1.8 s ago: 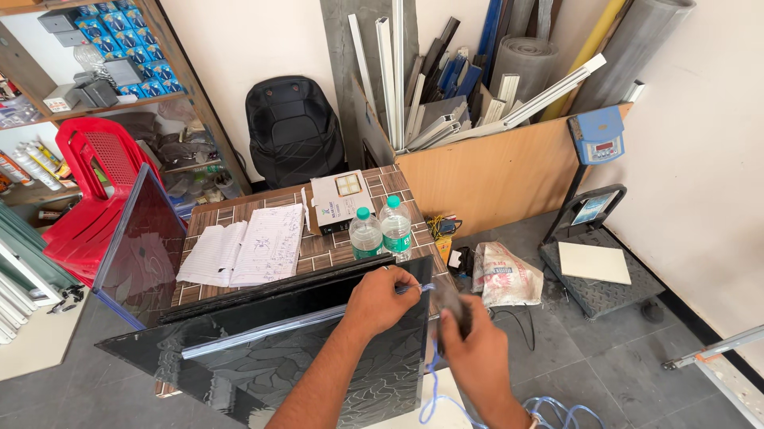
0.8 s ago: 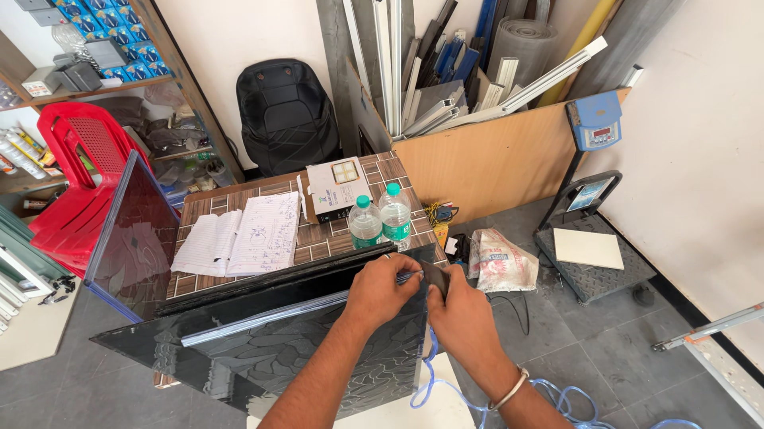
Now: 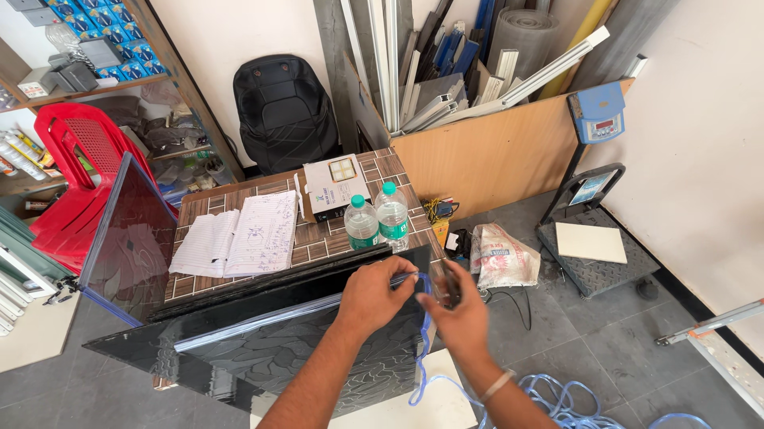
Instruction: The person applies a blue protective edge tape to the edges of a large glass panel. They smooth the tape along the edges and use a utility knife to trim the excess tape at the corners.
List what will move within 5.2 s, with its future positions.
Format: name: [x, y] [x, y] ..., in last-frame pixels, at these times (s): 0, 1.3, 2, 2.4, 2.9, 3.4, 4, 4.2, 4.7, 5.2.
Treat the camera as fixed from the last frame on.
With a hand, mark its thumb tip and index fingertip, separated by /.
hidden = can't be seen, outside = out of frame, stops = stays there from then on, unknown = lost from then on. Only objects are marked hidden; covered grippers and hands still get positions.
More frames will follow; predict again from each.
dark patterned glass panel: [298, 363] [316, 365] [326, 365] [352, 379] [349, 383] [382, 379] [403, 377] [378, 382] outside outside
long blue edge strip: [310, 306] [314, 320] [318, 327] [338, 341] [343, 361] [368, 343] [390, 353] [363, 356] outside outside
broken circular saw blade piece: [444, 284] [440, 310] [437, 321] [430, 345] hidden hidden hidden hidden hidden hidden
left hand: [413, 282]/[410, 271] [412, 311]/[409, 271] [411, 318]/[404, 277] [322, 362]/[303, 337] [298, 387]/[276, 383] [327, 378]/[299, 374] [343, 391]/[314, 387] [308, 405]/[281, 401] outside outside
right hand: [424, 297]/[443, 266] [428, 316]/[430, 293] [414, 334]/[414, 307] [409, 348]/[410, 332] [406, 365]/[409, 350] [460, 361]/[462, 349] [490, 355]/[495, 345] [465, 360]/[467, 345] outside outside

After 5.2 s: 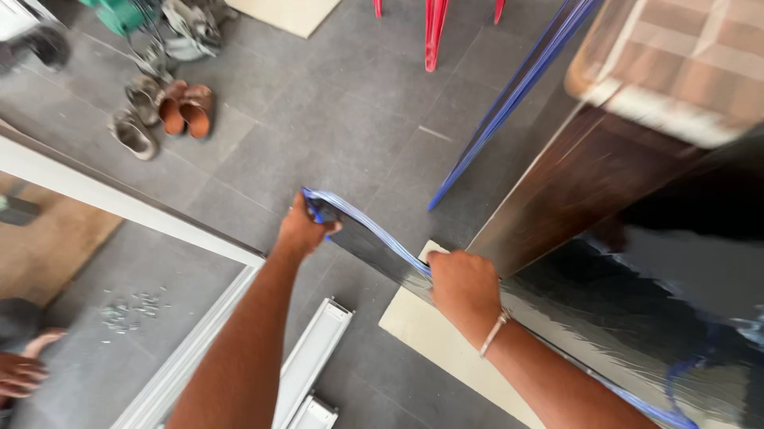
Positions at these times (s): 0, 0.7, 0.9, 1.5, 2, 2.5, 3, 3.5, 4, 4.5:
dark patterned glass panel: [507, 334] [464, 335] [431, 323] [451, 319] [470, 322] [495, 339] [511, 356] [529, 360] [492, 341] [522, 352]
long blue edge strip: [388, 242] [369, 249] [380, 254] [419, 263] [466, 267] [499, 285] [505, 310] [540, 322] [567, 361] [605, 374]
broken circular saw blade piece: hidden [420, 252] [429, 251] [511, 271] [627, 301] [642, 311] [653, 352] [496, 372] stops
left hand: [362, 214]/[323, 173] [348, 236]/[314, 191] [342, 238]/[323, 179] [346, 238]/[347, 198] [367, 248]/[367, 208] [387, 265]/[388, 226] [406, 273]/[411, 240] [433, 291]/[429, 259] [464, 317]/[470, 277] [462, 306]/[468, 273]
right hand: [435, 282]/[433, 269] [405, 275]/[406, 259] [410, 273]/[412, 262] [476, 301]/[482, 276] [592, 328]/[604, 302] [619, 334]/[623, 331] [628, 391]/[636, 364] [685, 390]/[686, 390] outside outside

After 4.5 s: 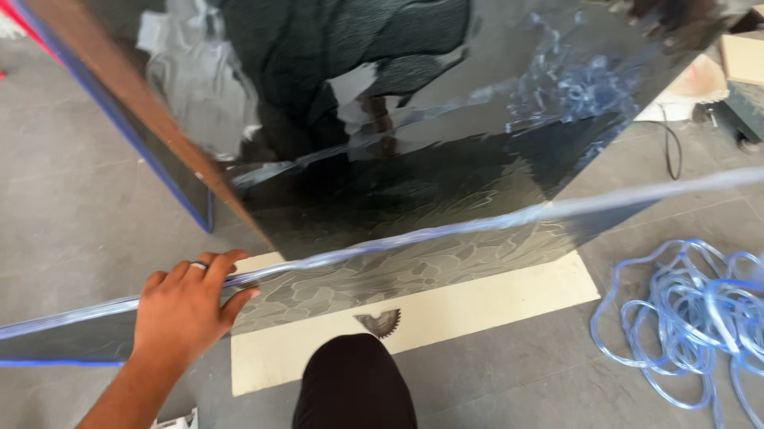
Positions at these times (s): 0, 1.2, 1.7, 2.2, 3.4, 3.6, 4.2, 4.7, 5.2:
dark patterned glass panel: [358, 280] [423, 271] [409, 280] [422, 288] [427, 295] [422, 289] [423, 291] [408, 301] [425, 300]
long blue edge strip: [430, 234] [403, 220] [418, 235] [445, 229] [478, 220] [487, 218] [504, 221] [537, 212] [558, 201]
left hand: [262, 289]/[241, 249] [306, 277]/[276, 237] [333, 276]/[313, 223] [363, 268]/[337, 213] [457, 264]/[426, 211] [465, 257]/[435, 208] [454, 258]/[430, 209] [511, 257]/[485, 194] [536, 253]/[517, 193]
right hand: [686, 194]/[680, 163] [522, 194]/[505, 185] [547, 179]/[541, 182] [591, 182]/[584, 176] [586, 175]/[585, 184] [604, 174]/[598, 186] [641, 198]/[634, 189] [683, 161]/[672, 150] [685, 166]/[676, 151]

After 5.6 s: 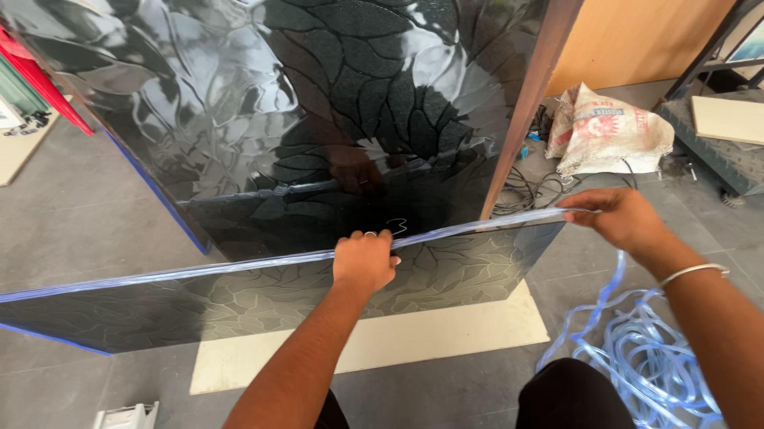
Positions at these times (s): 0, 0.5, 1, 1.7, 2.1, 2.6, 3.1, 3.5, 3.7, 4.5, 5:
dark patterned glass panel: [310, 296] [337, 296] [349, 291] [352, 287] [358, 287] [368, 289] [364, 284] [369, 283] [365, 285] [362, 283] [353, 287]
long blue edge strip: [448, 231] [473, 235] [488, 233] [512, 229] [523, 226] [550, 229] [545, 227] [551, 222] [549, 225] [553, 223] [521, 226]
left hand: [408, 254]/[391, 229] [449, 252]/[439, 227] [476, 247]/[469, 207] [502, 244]/[493, 206] [517, 249]/[494, 223] [547, 243]/[556, 193] [548, 246]/[526, 215] [550, 251]/[552, 195] [546, 240]/[545, 208] [547, 229]/[550, 201] [517, 244]/[498, 220]
right hand: [559, 215]/[554, 203] [549, 220]/[544, 208] [551, 222]/[542, 212] [555, 211]/[559, 209] [554, 210]/[569, 213] [560, 217]/[572, 214] [553, 216]/[563, 215] [546, 211]/[559, 210] [548, 221]/[563, 220] [552, 206]/[557, 197] [559, 231]/[548, 208]

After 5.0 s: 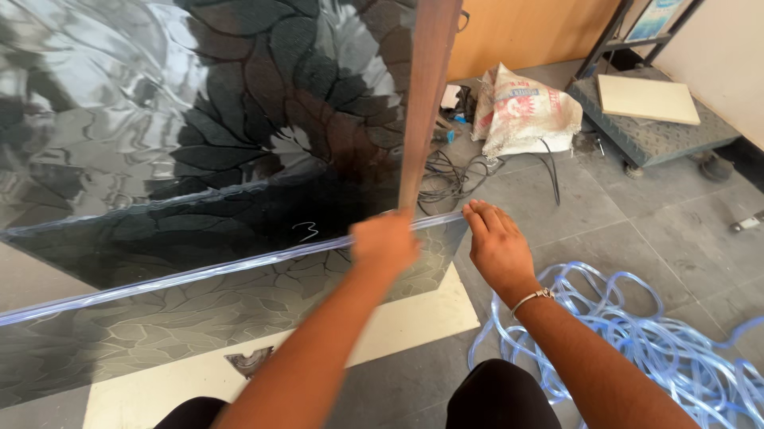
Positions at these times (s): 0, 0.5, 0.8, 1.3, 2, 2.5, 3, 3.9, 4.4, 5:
dark patterned glass panel: [251, 310] [265, 303] [252, 306] [170, 326] [182, 316] [196, 312] [183, 321] [312, 284] [315, 283] [283, 287]
long blue edge strip: [436, 220] [357, 242] [325, 245] [286, 252] [285, 252] [297, 257] [338, 248] [363, 243] [369, 246] [370, 238]
broken circular saw blade piece: [248, 361] [248, 361] [248, 361] [248, 361] [248, 361] [342, 349] [429, 338] [499, 247] [474, 244] [474, 234]
left hand: [431, 241]/[411, 217] [278, 272]/[260, 248] [278, 269]/[259, 239] [276, 269]/[256, 238] [278, 269]/[261, 224] [284, 276]/[272, 240] [286, 279]/[273, 245] [461, 222]/[456, 215] [457, 227]/[455, 220] [471, 211]/[467, 204]
right hand: [474, 223]/[462, 199] [445, 239]/[437, 215] [383, 251]/[372, 222] [321, 270]/[299, 231] [354, 271]/[365, 230] [225, 381]/[220, 355] [434, 313]/[426, 315] [498, 248]/[495, 235] [471, 256]/[476, 237] [474, 248]/[477, 234]

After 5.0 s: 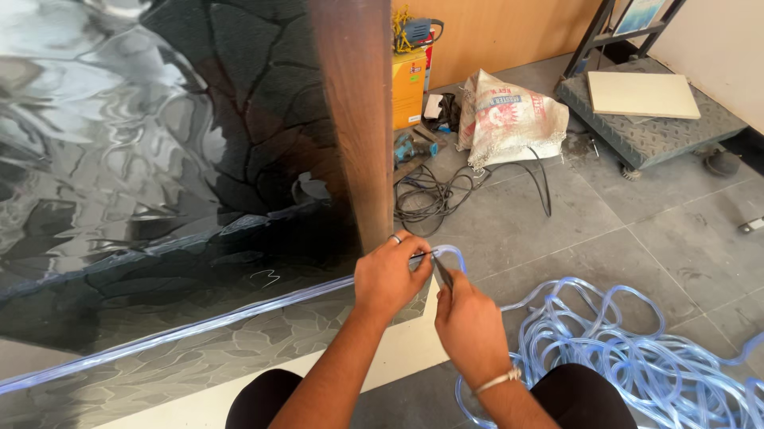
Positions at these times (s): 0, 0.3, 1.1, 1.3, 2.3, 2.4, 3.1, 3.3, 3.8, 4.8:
dark patterned glass panel: [233, 352] [225, 353] [223, 370] [221, 372] [226, 369] [226, 369] [226, 372] [229, 374] [236, 361] [214, 368]
long blue edge strip: [328, 287] [323, 285] [324, 299] [322, 301] [325, 297] [325, 296] [323, 303] [324, 304] [325, 294] [318, 296]
broken circular saw blade piece: [443, 272] [437, 255] [457, 284] [478, 266] [453, 277] [452, 277] [451, 279] [443, 266] [442, 256] [445, 259]
left hand: [434, 252]/[430, 244] [434, 247]/[429, 237] [435, 263]/[430, 253] [436, 268]/[435, 253] [437, 257]/[431, 250] [437, 257]/[431, 251] [437, 263]/[431, 258] [437, 262]/[431, 254] [437, 255]/[430, 246] [437, 251]/[432, 246]
right hand: [443, 287]/[446, 270] [438, 269]/[440, 257] [457, 289]/[458, 283] [480, 256]/[474, 246] [450, 283]/[454, 269] [449, 283]/[454, 268] [453, 287]/[457, 278] [446, 272]/[452, 262] [445, 260]/[452, 249] [442, 265]/[446, 260]

